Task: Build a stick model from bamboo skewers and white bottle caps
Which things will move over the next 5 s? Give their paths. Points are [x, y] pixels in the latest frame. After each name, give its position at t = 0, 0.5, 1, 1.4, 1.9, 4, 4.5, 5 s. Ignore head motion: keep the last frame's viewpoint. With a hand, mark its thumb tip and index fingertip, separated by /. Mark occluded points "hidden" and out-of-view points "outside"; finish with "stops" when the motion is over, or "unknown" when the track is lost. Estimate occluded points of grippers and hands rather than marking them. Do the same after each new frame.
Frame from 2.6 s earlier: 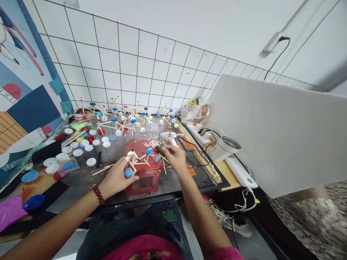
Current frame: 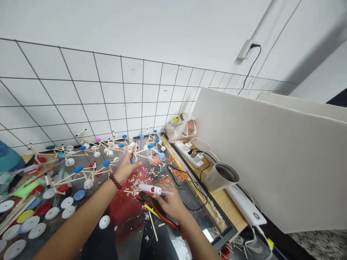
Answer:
white hot glue gun: [152, 190] [154, 187] [158, 181] stops
left hand: [143, 162]/[138, 150] [149, 164]/[144, 151] [149, 163]/[145, 153] [148, 160]/[144, 148] [151, 164]/[147, 149] unknown
right hand: [154, 194]/[152, 190] [158, 192]/[158, 190] [164, 194]/[162, 181] [171, 163]/[160, 156] [163, 160]/[159, 158] [165, 258]/outside [165, 259]/outside [162, 246]/[156, 245]

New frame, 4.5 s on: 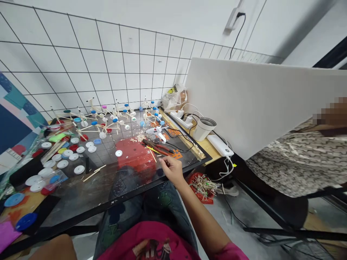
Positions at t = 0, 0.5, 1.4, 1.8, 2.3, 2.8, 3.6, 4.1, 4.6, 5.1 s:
red-handled pliers: [158, 149] [158, 149] [155, 147] [164, 148] [173, 156] [168, 152] stops
bamboo stick piece: [153, 156] [153, 156] [153, 156] [153, 156] [153, 156] [153, 156] [153, 156] [153, 156] [137, 161] [116, 154]
right hand: [161, 160]/[161, 164] [160, 153]/[156, 156] [158, 152]/[161, 152] [165, 152]/[167, 153] [181, 164]/[182, 166] [171, 161]/[174, 163] [157, 174]/[154, 173] [153, 166]/[151, 165] [142, 163]/[142, 166] [122, 156]/[122, 156]

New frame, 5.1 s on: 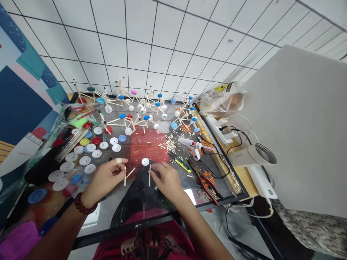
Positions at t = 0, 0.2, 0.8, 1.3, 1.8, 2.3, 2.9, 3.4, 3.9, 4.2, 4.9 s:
white bottle cap: [145, 162] [144, 152] [143, 136] stops
bamboo stick piece: [131, 173] [131, 173] [137, 163] [141, 161] [138, 164] [139, 172] [140, 169] [144, 163] [139, 170] [142, 167] [153, 173]
short bamboo stick piece: [125, 177] [125, 172] [133, 169] [136, 159] [135, 166] [138, 174] [140, 176] [139, 170] [135, 168] [139, 169] [132, 162]
left hand: [127, 171]/[128, 163] [127, 164]/[127, 161] [133, 167]/[131, 163] [137, 161]/[134, 159] [139, 167]/[139, 164] [141, 170]/[145, 175] [143, 173]/[145, 178] [142, 172]/[145, 178] [139, 169]/[142, 174] [142, 172]/[141, 178] [130, 166]/[132, 163]
right hand: [150, 170]/[150, 168] [150, 161]/[150, 156] [142, 163]/[139, 165] [143, 166]/[142, 156] [144, 164]/[141, 165] [142, 166]/[142, 168] [141, 169]/[139, 172] [148, 160]/[148, 161] [146, 169]/[138, 170] [144, 168]/[142, 163] [159, 162]/[152, 164]

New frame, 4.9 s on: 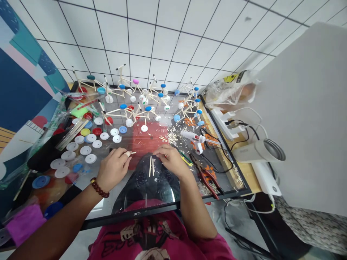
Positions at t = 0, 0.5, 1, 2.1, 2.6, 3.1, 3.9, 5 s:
bamboo stick piece: [153, 168] [152, 166] [148, 163] [150, 159] [148, 163] [148, 162] [152, 158] [139, 154]
bamboo stick piece: [150, 166] [150, 166] [150, 166] [155, 156] [154, 160] [153, 159] [158, 153] [138, 148]
short bamboo stick piece: [132, 153] [129, 147] stops
left hand: [130, 157]/[132, 154] [135, 162]/[139, 162] [138, 150]/[138, 152] [149, 164]/[147, 163] [150, 161]/[150, 165] [150, 162]/[151, 165] [148, 163]/[152, 168] [141, 153]/[140, 149]
right hand: [159, 154]/[152, 156] [155, 159]/[151, 160] [153, 158]/[150, 160] [152, 156]/[146, 155] [149, 156]/[146, 150] [148, 156]/[145, 156] [152, 151]/[152, 153] [142, 165]/[139, 163]

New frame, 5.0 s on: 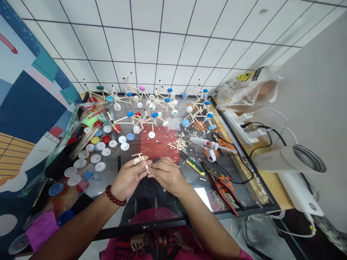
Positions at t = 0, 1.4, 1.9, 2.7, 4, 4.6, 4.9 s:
red-handled pliers: [221, 187] [221, 187] [221, 187] [198, 206] [191, 191] [181, 201] [180, 201]
bamboo stick piece: [146, 165] [150, 172] [148, 168] [160, 193] [160, 220] [156, 196] [155, 198]
bamboo stick piece: [144, 163] [148, 169] [146, 165] [159, 191] [158, 219] [154, 194] [153, 196]
left hand: [149, 162]/[148, 158] [156, 170]/[156, 169] [153, 167]/[153, 167] [167, 194]/[169, 191] [158, 225]/[161, 233] [163, 198]/[165, 198] [162, 198]/[166, 196]
right hand: [150, 175]/[147, 173] [148, 191]/[149, 155] [179, 182]/[179, 174] [201, 234]/[191, 218] [203, 241]/[211, 241] [190, 237]/[190, 231] [186, 235]/[189, 231]

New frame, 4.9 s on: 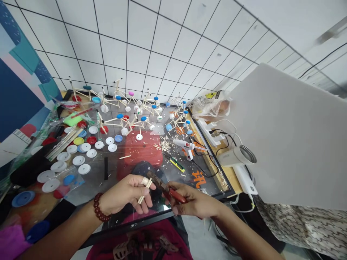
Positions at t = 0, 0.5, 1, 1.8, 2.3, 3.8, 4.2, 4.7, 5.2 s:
red-handled pliers: [168, 190] [167, 191] [165, 184] [148, 169] [148, 167] [161, 161] [155, 160] [159, 165] [156, 166]
bamboo stick piece: [145, 192] [145, 193] hidden hidden hidden [142, 186] [144, 185] [138, 171] [139, 169]
bamboo stick piece: [144, 190] [143, 192] hidden hidden hidden [139, 184] [143, 185] [137, 169] [137, 167]
left hand: [153, 190]/[155, 190] [154, 190]/[154, 193] [150, 176]/[152, 187] [136, 160]/[134, 170] [139, 161]/[135, 171] [147, 181]/[150, 187] [149, 182]/[154, 188] [142, 169]/[145, 168] [139, 165]/[143, 163]
right hand: [173, 217]/[175, 214] [171, 212]/[176, 207] [171, 196]/[169, 193] [153, 178]/[151, 171] [155, 175]/[154, 167] [151, 173]/[150, 171] [145, 174]/[147, 178] [144, 180]/[149, 172] [144, 175]/[143, 175]

